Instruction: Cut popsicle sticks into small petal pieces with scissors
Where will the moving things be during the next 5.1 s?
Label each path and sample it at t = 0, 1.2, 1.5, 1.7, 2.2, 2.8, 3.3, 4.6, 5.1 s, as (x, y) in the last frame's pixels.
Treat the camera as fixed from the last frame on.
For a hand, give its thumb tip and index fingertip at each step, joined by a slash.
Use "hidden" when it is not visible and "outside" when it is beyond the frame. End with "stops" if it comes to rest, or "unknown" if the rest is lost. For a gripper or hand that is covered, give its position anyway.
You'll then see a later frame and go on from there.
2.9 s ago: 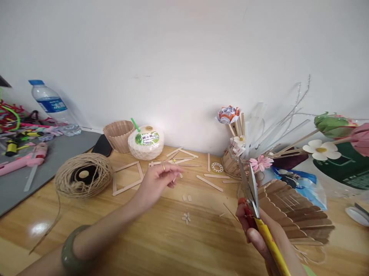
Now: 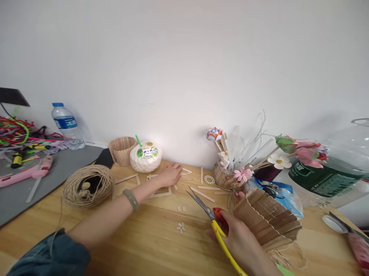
scissors with red and yellow handles: (212, 216) (216, 215) (225, 210) (226, 211) (234, 207) (230, 205) (244, 203) (242, 201) (246, 199)
short popsicle stick piece: hidden hidden (195, 200) (200, 200) (193, 190) (182, 183) (172, 174) hidden hidden
right hand: (211, 229)/(216, 230) (210, 226)/(218, 227) (215, 217)/(218, 223) (215, 220)/(218, 225) (220, 215)/(222, 221) (221, 210)/(219, 213) (231, 203)/(226, 206) (230, 204)/(225, 206) (236, 202)/(227, 206)

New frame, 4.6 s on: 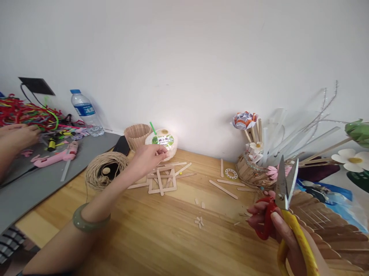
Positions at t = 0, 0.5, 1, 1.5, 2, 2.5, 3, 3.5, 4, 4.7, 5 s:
scissors with red and yellow handles: (284, 207) (290, 205) (287, 205) (292, 207) outside outside outside outside outside (285, 219) (266, 228)
short popsicle stick piece: hidden hidden hidden hidden hidden hidden hidden hidden (256, 197) (245, 195) (248, 200)
left hand: (167, 155)/(167, 158) (163, 176)/(167, 173) (168, 172)/(167, 169) (167, 177)/(167, 169) (171, 172)/(173, 176) (234, 184)/(236, 191) (226, 192)/(223, 190) (254, 217)/(255, 221) (256, 202)/(258, 199) (253, 196)/(243, 191) (256, 203)/(243, 196)
right hand: (265, 209)/(255, 209) (274, 207)/(259, 209) (271, 208)/(258, 209) (274, 210)/(261, 208) (343, 223)/(307, 212) outside/(335, 220) outside/(337, 220) outside/(337, 219) outside/(328, 220) (265, 226)/(263, 237) (262, 242)/(256, 246)

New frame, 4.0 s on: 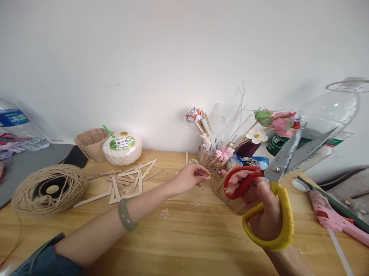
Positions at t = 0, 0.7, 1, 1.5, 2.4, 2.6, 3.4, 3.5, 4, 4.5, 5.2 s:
scissors with red and yellow handles: (273, 176) (218, 187) (205, 197) (205, 200) (209, 202) (208, 200) (205, 200) (205, 200) (206, 200) stops
short popsicle stick piece: (208, 176) (188, 175) (190, 179) (190, 182) (188, 183) (188, 182) (187, 180) stops
left hand: (208, 180)/(210, 178) (193, 174)/(188, 173) (194, 179)/(188, 177) (195, 177)/(187, 178) (195, 180)/(188, 181) (194, 180)/(187, 182) (196, 182)/(187, 179) (195, 181)/(187, 180) (191, 182)/(186, 180) (189, 183)/(186, 181) (186, 182)/(185, 180)
right hand: (258, 178)/(239, 179) (204, 196)/(207, 205) (198, 209)/(201, 214) (199, 211)/(200, 213) (205, 215)/(207, 217) (203, 214)/(209, 217) (205, 213)/(202, 217) (205, 213)/(203, 220) (204, 213)/(207, 220) (203, 216)/(210, 220) (203, 218)/(212, 219)

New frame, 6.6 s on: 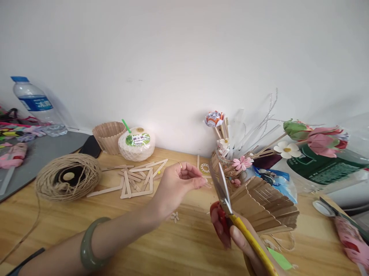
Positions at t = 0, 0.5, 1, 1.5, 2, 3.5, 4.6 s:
scissors with red and yellow handles: (229, 212) (254, 211) (255, 208) (229, 215) stops
short popsicle stick piece: (207, 184) (219, 212) (212, 192) (212, 186) (213, 185) (213, 185) (209, 184)
left hand: (209, 181)/(201, 177) (224, 209)/(214, 203) (217, 194)/(215, 199) (215, 186)/(210, 186) (214, 185)/(210, 186) (214, 186)/(210, 188) (211, 182)/(208, 181)
right hand: (229, 225)/(218, 228) (216, 212)/(225, 218) (221, 212)/(230, 221) (229, 232)/(213, 228) (217, 227)/(206, 221) (227, 233)/(219, 229) (226, 237)/(217, 223)

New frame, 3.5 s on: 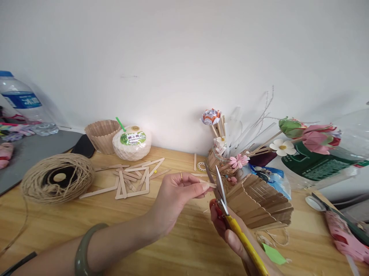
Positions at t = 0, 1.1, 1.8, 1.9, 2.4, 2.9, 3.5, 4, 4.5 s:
scissors with red and yellow handles: (225, 212) (224, 214) (225, 207) (226, 205) (224, 204) (221, 211) (219, 211) (217, 212) (214, 216)
short popsicle stick piece: (209, 184) (205, 182) (203, 179) (203, 180) (205, 180) (204, 177) (206, 186) (204, 188) (198, 194)
left hand: (210, 185)/(207, 186) (208, 181)/(205, 180) (207, 178)/(202, 180) (207, 179)/(198, 177) (204, 176)/(203, 175) (205, 177)/(200, 177) (205, 189)/(204, 188) (205, 192)/(204, 190) (200, 199)/(199, 195)
right hand: (224, 232)/(216, 228) (222, 236)/(213, 221) (224, 221)/(222, 231) (224, 217)/(221, 231) (222, 215)/(219, 230) (219, 231)/(209, 210) (203, 222)/(216, 219) (202, 225)/(218, 222) (202, 231)/(215, 223)

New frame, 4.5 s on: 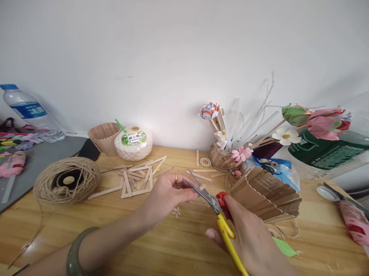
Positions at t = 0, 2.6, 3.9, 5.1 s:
scissors with red and yellow handles: (217, 211) (204, 228) (232, 197) (227, 199)
short popsicle stick piece: (199, 189) (180, 212) hidden hidden
small wooden petal piece: hidden (181, 204) (167, 195) (167, 195)
left hand: (201, 194)/(200, 190) (186, 215)/(182, 211) (176, 171)/(180, 171) (167, 194)/(170, 197)
right hand: (206, 225)/(220, 218) (202, 248)/(207, 234) (217, 207)/(223, 210) (212, 209)/(221, 215)

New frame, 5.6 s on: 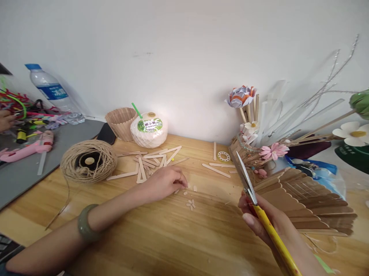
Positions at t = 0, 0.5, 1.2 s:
left hand: (183, 186)/(187, 190) (182, 201)/(181, 205) (186, 195)/(185, 195)
right hand: (236, 210)/(245, 216) (232, 208)/(238, 213) (230, 205)/(236, 210)

